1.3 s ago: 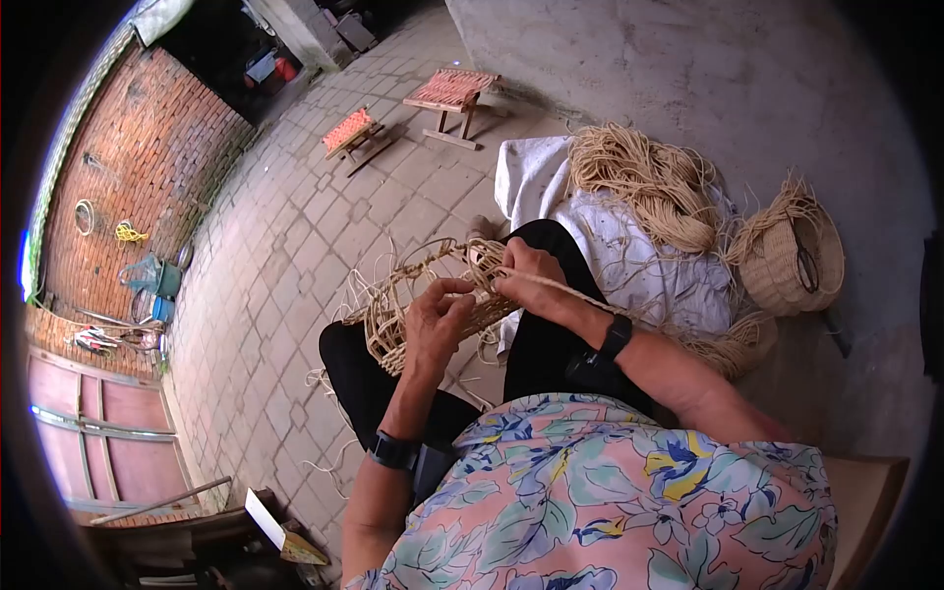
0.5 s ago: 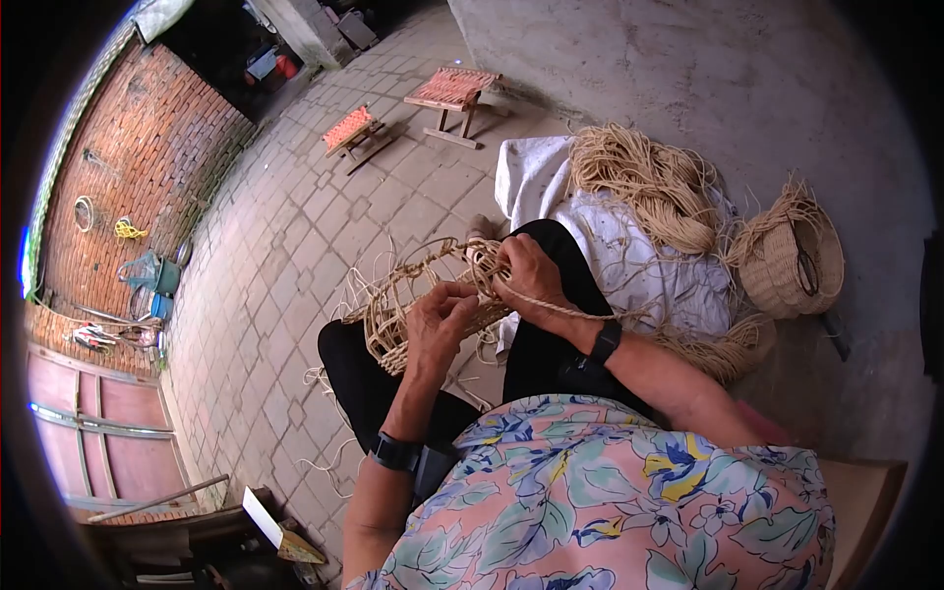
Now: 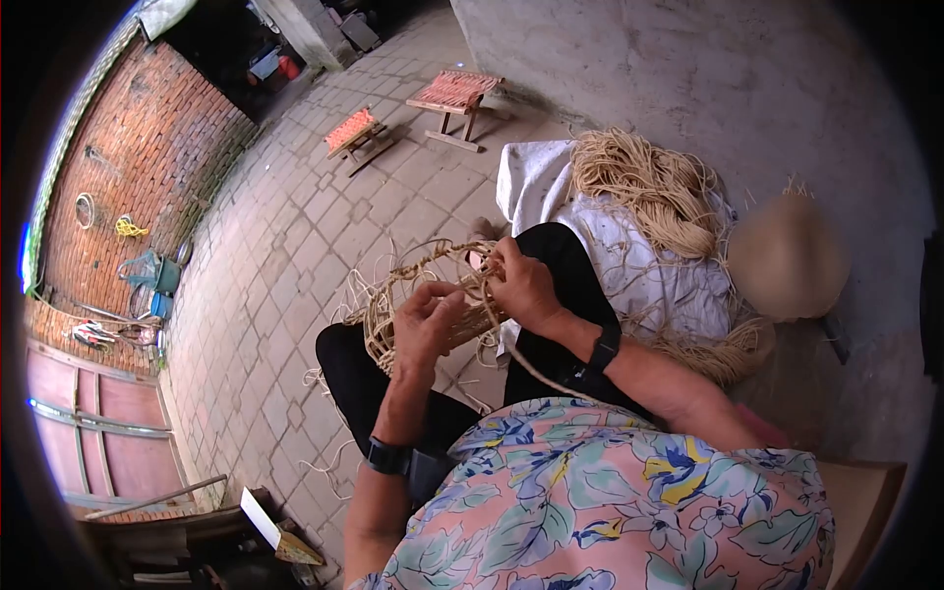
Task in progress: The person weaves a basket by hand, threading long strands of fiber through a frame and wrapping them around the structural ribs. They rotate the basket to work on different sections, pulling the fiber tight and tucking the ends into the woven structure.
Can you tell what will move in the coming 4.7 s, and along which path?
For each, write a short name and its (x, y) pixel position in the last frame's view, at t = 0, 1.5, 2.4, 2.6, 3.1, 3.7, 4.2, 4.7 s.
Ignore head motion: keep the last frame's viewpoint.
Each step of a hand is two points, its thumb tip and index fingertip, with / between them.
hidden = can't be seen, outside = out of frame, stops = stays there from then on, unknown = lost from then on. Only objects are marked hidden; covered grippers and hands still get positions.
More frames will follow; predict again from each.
partly woven basket: (428, 292) (445, 301) (441, 300) (444, 299) (435, 301) stops
long twisted fiber strand: (519, 357) (431, 377) (583, 264) (565, 254) (514, 251) (513, 231) (492, 229) (470, 214)
left hand: (460, 296)/(461, 292) (415, 307)/(425, 309) (354, 325)/(369, 324) (366, 323)/(377, 326) (394, 333)/(388, 319) stops
right hand: (495, 274)/(500, 254) (503, 285)/(511, 285) (635, 239)/(642, 240) (646, 236)/(642, 265) (521, 244)/(506, 249) (513, 239)/(499, 248) (503, 233)/(489, 242) (484, 227)/(467, 236)

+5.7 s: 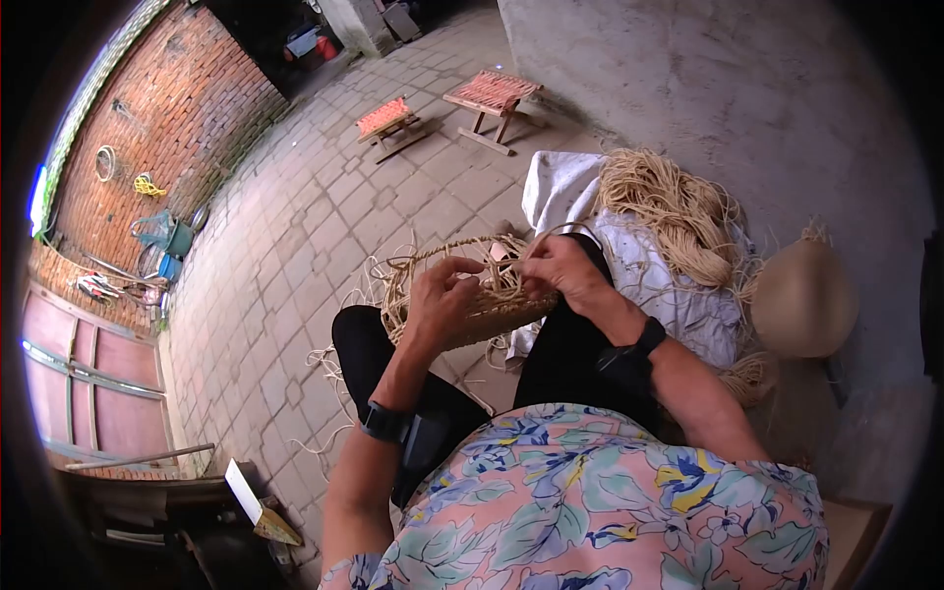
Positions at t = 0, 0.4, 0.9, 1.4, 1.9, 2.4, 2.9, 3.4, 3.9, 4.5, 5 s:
partly woven basket: (472, 295) (460, 296) (465, 297) (474, 292) (467, 297) (458, 301) (471, 291) (476, 279) (457, 279) (461, 272) (478, 276)
long twisted fiber strand: (552, 232) (551, 245) (547, 256) (587, 273) (539, 307) (526, 274) (571, 261) (584, 276) (524, 296) (521, 296) (505, 271)
left hand: (474, 284)/(477, 272) (476, 287)/(476, 279) (446, 296)/(447, 292) (449, 295)/(449, 296) (449, 299)/(452, 302) (383, 313)/(393, 317) (415, 301)/(410, 297) (504, 297)/(509, 285) (485, 292)/(490, 281) (498, 293)/(496, 284) (494, 289)/(490, 277)
right hand: (517, 262)/(523, 265) (511, 287)/(524, 283) (553, 262)/(558, 268) (603, 239)/(596, 240) (531, 284)/(539, 286) (527, 282)/(531, 288) (608, 243)/(604, 244) (601, 238)/(594, 239) (507, 277)/(505, 282) (515, 269)/(531, 244) (521, 268)/(515, 245)

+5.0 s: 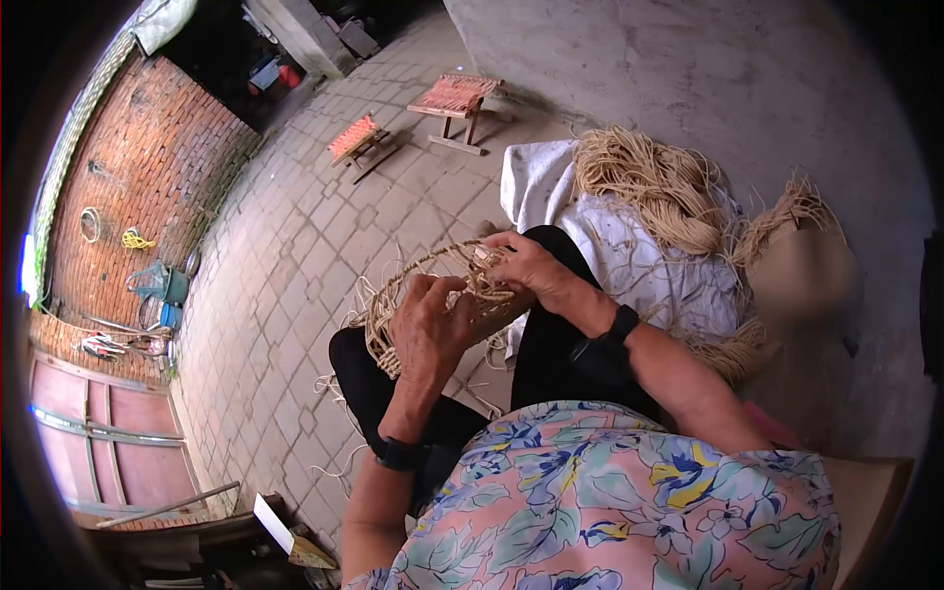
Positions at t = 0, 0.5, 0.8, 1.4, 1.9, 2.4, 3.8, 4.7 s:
partly woven basket: (450, 288) (440, 312) (440, 308) (442, 304) (448, 297) (439, 297) (435, 291) (425, 298)
long twisted fiber strand: (478, 277) (402, 281) (399, 288) (535, 272) (544, 287) (496, 293) (511, 241) (517, 254)
left hand: (465, 299)/(460, 287) (424, 323)/(423, 316) (445, 328)/(440, 311) (425, 333)/(423, 319) (457, 324)/(453, 313) (471, 320)/(466, 300) (478, 290)/(474, 292) (476, 291)/(477, 283)
right hand: (492, 272)/(485, 250) (465, 298)/(455, 270) (464, 285)/(462, 266) (563, 253)/(561, 255) (559, 263)/(570, 265) (504, 301)/(506, 295) (507, 244)/(499, 243) (476, 278)/(487, 276)

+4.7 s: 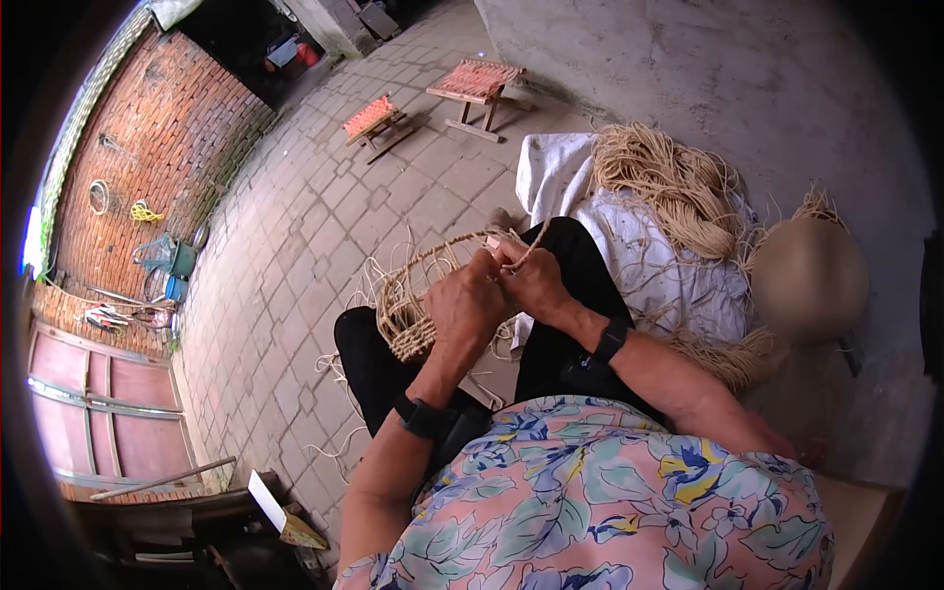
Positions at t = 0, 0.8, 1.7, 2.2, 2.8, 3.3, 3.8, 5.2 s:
partly woven basket: (435, 283) (435, 296) (449, 284) (428, 283) (432, 281) (450, 281) (467, 285) (434, 286)
long twisted fiber strand: (533, 245) (466, 276) (538, 221) (535, 294) (508, 303) (553, 268) (543, 236) (484, 241)
left hand: (488, 280)/(490, 272) (439, 319)/(439, 311) (480, 290)/(475, 289) (487, 282)/(484, 275) (480, 284)/(483, 275) (505, 282)/(512, 262) (452, 294)/(458, 270) (457, 292)/(450, 298)
right hand: (489, 266)/(501, 265) (478, 288)/(476, 268) (504, 248)/(501, 245) (493, 276)/(492, 271) (490, 281)/(489, 272) (566, 249)/(566, 268) (520, 244)/(523, 267) (465, 268)/(462, 271)

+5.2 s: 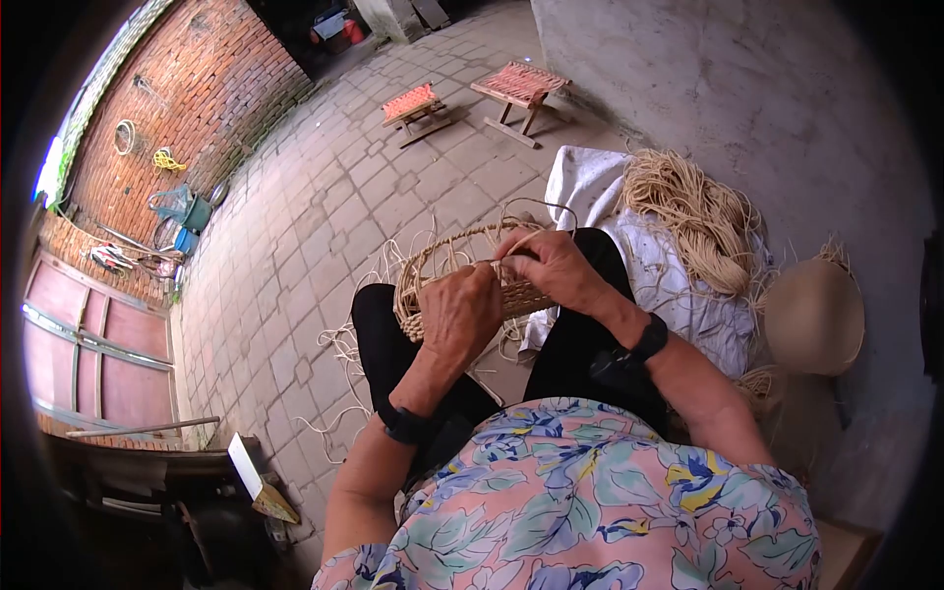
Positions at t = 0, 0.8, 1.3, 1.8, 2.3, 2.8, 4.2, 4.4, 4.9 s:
partly woven basket: (472, 271) (476, 271) (477, 273) (484, 283) (460, 270) (466, 271) (503, 269) stops
long twisted fiber strand: (528, 236) (537, 202) (576, 244) (513, 261) (475, 279) (473, 218) hidden hidden hidden
left hand: (493, 281)/(485, 286) (505, 303)/(491, 298) (522, 269)/(526, 257) (461, 299)/(461, 289) (471, 293)/(461, 298) (479, 308)/(483, 288) (494, 283)/(493, 277) (490, 280)/(490, 269) (485, 270)/(478, 246)
right hand: (506, 259)/(503, 261) (520, 273)/(523, 278) (568, 249)/(560, 252) (530, 263)/(526, 263) (480, 267)/(478, 264) (497, 273)/(473, 238) (629, 244)/(630, 250) (650, 292)/(649, 300) (622, 279)/(619, 278)

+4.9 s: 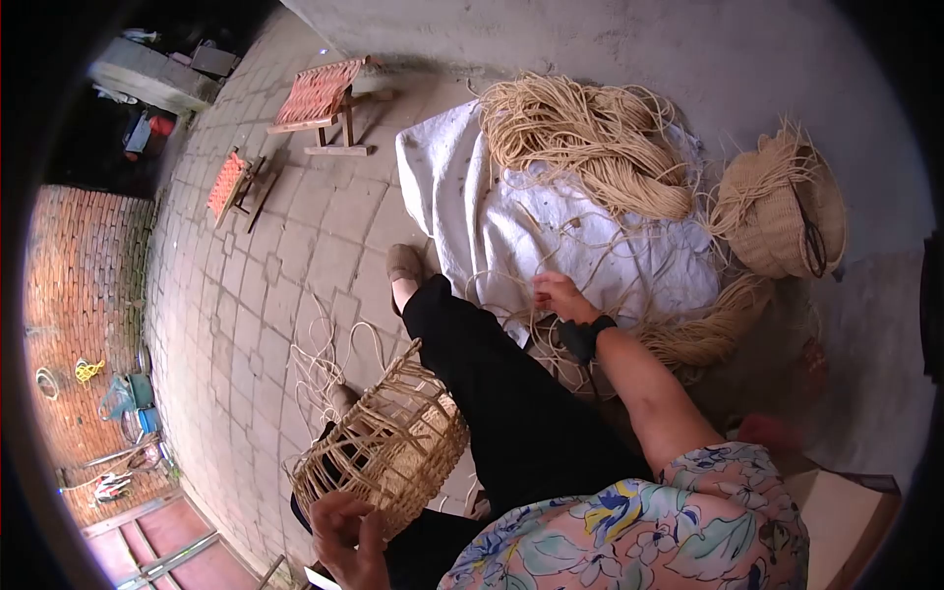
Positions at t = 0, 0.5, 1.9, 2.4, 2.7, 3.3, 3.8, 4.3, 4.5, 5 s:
partly woven basket: (383, 447) (374, 463) (377, 479) (377, 479) (377, 479) (377, 479) (360, 472) (356, 461) (372, 488) (391, 491)
twisted fiber strand: hidden hidden hidden (465, 557) (478, 540) (485, 536) (433, 422) (426, 404) (409, 435) (410, 464)
left hand: (371, 512)/(346, 489) (339, 532)/(312, 515) outside outside (431, 575)/(436, 564) (480, 547)/(477, 536) (457, 470)/(438, 454) (457, 452)/(433, 431) (426, 476)/(417, 461) (411, 528)/(409, 516)
right hand: (538, 282)/(534, 278) (551, 298)/(546, 290) (446, 568)/(446, 544) (539, 514)/(534, 497) (497, 512)/(469, 499) (501, 546)/(486, 539) (450, 434)/(459, 424) (442, 426)/(444, 425) (432, 439)/(420, 420) (441, 474)/(438, 470)

